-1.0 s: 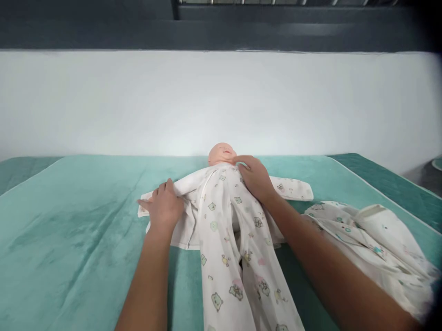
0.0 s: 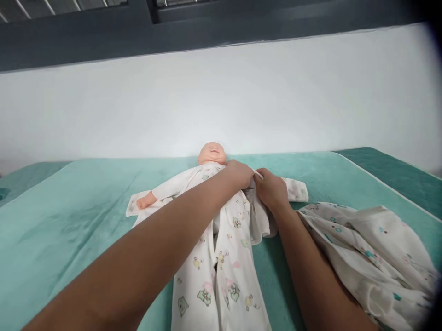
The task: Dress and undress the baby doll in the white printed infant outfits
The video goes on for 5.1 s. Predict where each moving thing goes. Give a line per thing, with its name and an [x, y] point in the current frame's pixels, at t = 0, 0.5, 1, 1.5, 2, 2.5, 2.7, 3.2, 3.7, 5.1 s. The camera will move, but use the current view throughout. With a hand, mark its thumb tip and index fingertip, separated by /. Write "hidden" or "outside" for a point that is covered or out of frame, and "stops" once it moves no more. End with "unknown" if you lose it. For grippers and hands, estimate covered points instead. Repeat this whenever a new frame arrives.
baby doll: [213, 182] [200, 192] [209, 192] stops
white baby shirt with pastel print: [258, 211] [249, 206] [160, 216] stops
white baby pants with pastel print: [218, 253] [218, 253] [218, 253] [198, 254] [200, 275] [202, 285] [205, 291] [207, 301] [206, 289] outside
left hand: [242, 186]/[247, 181] [218, 171]/[227, 163] [224, 178]/[225, 172] [190, 193]/[184, 179] [190, 199]/[181, 207] [178, 229]/[179, 216] [173, 246]/[177, 223] [175, 254]/[176, 235] [176, 251]/[163, 259] outside
right hand: [258, 174]/[253, 174] [272, 177]/[267, 172] [267, 170]/[259, 162] [212, 183]/[214, 172] [217, 182]/[223, 192] [225, 205]/[236, 209] [230, 234]/[234, 218] [234, 239]/[234, 234] [235, 242]/[245, 255] outside

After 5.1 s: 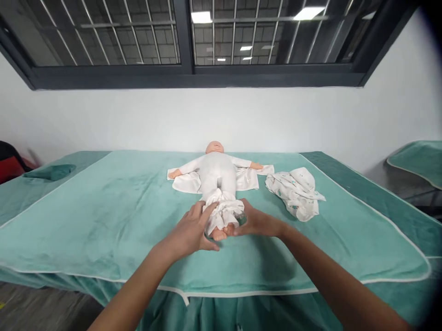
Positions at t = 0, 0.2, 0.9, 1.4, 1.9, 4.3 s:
baby doll: [218, 172] [218, 172] [218, 172] [218, 172] [218, 172] [147, 170]
white baby pants with pastel print: [222, 210] [223, 210] [222, 191] [235, 208] [232, 216] [187, 210]

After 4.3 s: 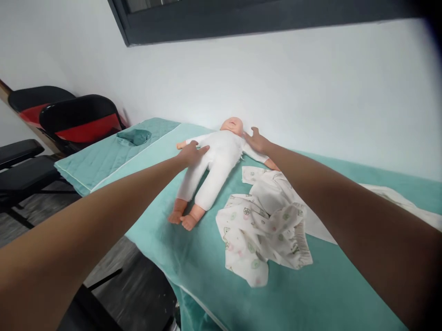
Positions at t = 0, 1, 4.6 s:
baby doll: [218, 154] [218, 146] [218, 146]
white baby shirt with pastel print: [314, 221] outside hidden
white baby pants with pastel print: [264, 228] [391, 198] hidden
white baby shirt with teal print: [401, 202] [401, 202] outside
left hand: [208, 148]/[200, 146] [435, 178]/outside unknown
right hand: [244, 133]/[251, 131] outside outside

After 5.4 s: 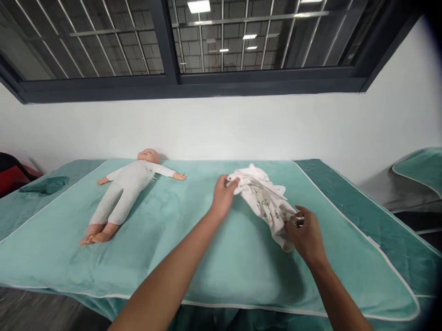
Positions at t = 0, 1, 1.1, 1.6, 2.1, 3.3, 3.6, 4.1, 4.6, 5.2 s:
white baby shirt with teal print: [257, 187] [190, 207] [189, 207] [183, 204] [198, 190] [189, 219] [189, 231] [209, 209] [207, 208] [201, 210]
white baby pants with teal print: [280, 223] [299, 245] [288, 244] [253, 237] [253, 237] [333, 271] [331, 257] stops
left hand: [238, 179]/[235, 183] [153, 179]/[150, 181] [162, 178]/[163, 180] [187, 159]/[187, 162] [184, 176]/[185, 174] [197, 191]/[208, 182] [218, 202]/[228, 186] [188, 186]/[188, 181] [190, 191]/[186, 189] [175, 191]/[169, 188]
right hand: [289, 221]/[293, 207] [319, 219]/[318, 213] [291, 221]/[290, 215] [188, 184]/[186, 180] [232, 143]/[219, 139] [314, 247]/[299, 232] [216, 208]/[213, 181] [227, 180]/[229, 183] [244, 176]/[234, 175] [239, 172]/[233, 172]

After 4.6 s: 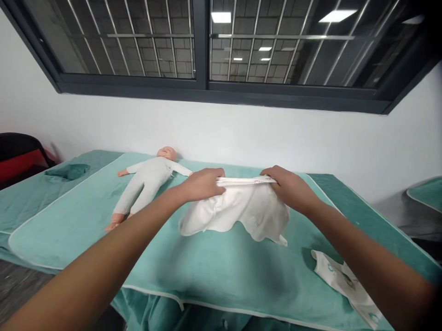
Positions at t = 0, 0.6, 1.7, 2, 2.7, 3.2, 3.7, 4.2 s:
white baby shirt with teal print: [238, 207] [243, 208] [232, 212] [232, 213] [234, 206] stops
left hand: [222, 190]/[218, 187] [225, 187]/[214, 184] [209, 197]/[212, 194] [218, 195]/[219, 192] [224, 186]/[217, 179] [226, 192]/[219, 185] [217, 230]/[222, 223] [213, 228]/[212, 233]
right hand: [272, 181]/[261, 179] [274, 177]/[265, 176] [253, 199]/[247, 191] [241, 195]/[242, 195] [241, 189]/[249, 179] [239, 193]/[240, 184] [252, 237]/[253, 228] [256, 234]/[257, 238]

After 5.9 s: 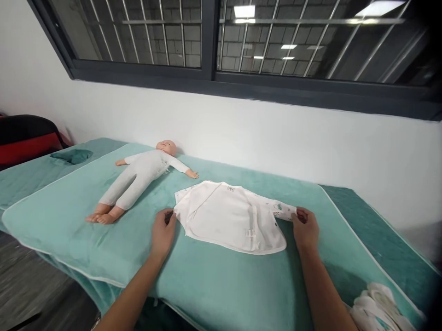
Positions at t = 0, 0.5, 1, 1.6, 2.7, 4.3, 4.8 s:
baby doll: [146, 166] [146, 166] [146, 166] [146, 166] [146, 166] [154, 170] [212, 192]
left hand: [174, 212]/[173, 210] [173, 185]/[174, 183] [185, 189]/[189, 188] [184, 188]/[188, 187] [187, 193]/[190, 191] unknown
right hand: [293, 213]/[297, 208] [293, 216]/[296, 209] [268, 213]/[270, 206] [236, 197]/[239, 190] [205, 197]/[212, 190] [165, 148]/[172, 156] [223, 162]/[223, 168]

